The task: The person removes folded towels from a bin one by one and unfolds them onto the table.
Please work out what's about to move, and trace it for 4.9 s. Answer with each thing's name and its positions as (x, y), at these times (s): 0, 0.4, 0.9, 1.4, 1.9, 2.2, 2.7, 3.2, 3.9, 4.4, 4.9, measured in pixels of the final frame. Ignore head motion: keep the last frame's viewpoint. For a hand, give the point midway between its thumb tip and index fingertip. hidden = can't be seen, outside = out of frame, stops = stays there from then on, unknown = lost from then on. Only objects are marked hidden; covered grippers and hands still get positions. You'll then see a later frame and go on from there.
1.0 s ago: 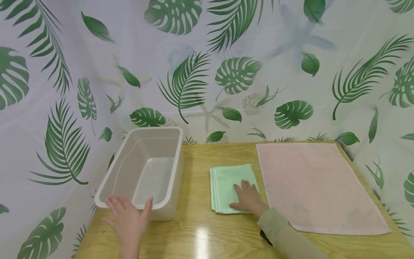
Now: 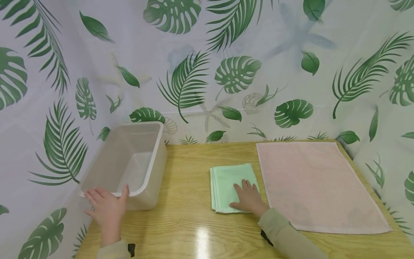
mint green towel: (234, 187) (234, 187) (234, 187) (234, 187) (234, 187) (235, 187) (229, 192) (229, 191) (232, 191) (221, 191) (214, 191)
left hand: (126, 181) (123, 178) (122, 177) (148, 178) (192, 185) (204, 190) (221, 191) (231, 191) (224, 196) (208, 194) (198, 195)

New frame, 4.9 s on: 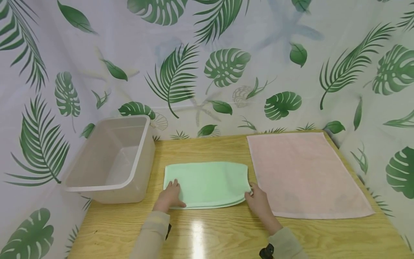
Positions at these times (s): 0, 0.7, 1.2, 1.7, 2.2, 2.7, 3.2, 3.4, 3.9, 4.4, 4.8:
mint green towel: (206, 185) (207, 185) (207, 185) (207, 185) (207, 188) (207, 197) (207, 200) (207, 200) (207, 200) (208, 193) (208, 191)
left hand: (191, 189) (189, 190) (185, 194) (185, 196) (184, 199) (180, 209) (180, 208) (181, 200) (179, 182) (187, 166) (191, 164)
right hand: (250, 182) (254, 188) (249, 191) (248, 191) (251, 196) (254, 204) (253, 205) (251, 199) (251, 177) (247, 165) (242, 162)

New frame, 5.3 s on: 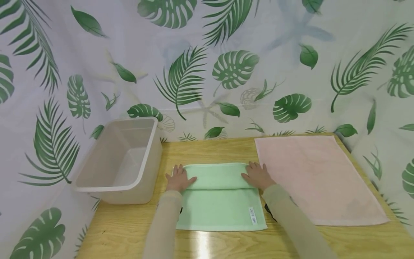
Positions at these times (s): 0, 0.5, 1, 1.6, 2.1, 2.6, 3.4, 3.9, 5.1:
left hand: (199, 170) (210, 180) stops
right hand: (247, 167) (240, 177) (238, 181) stops

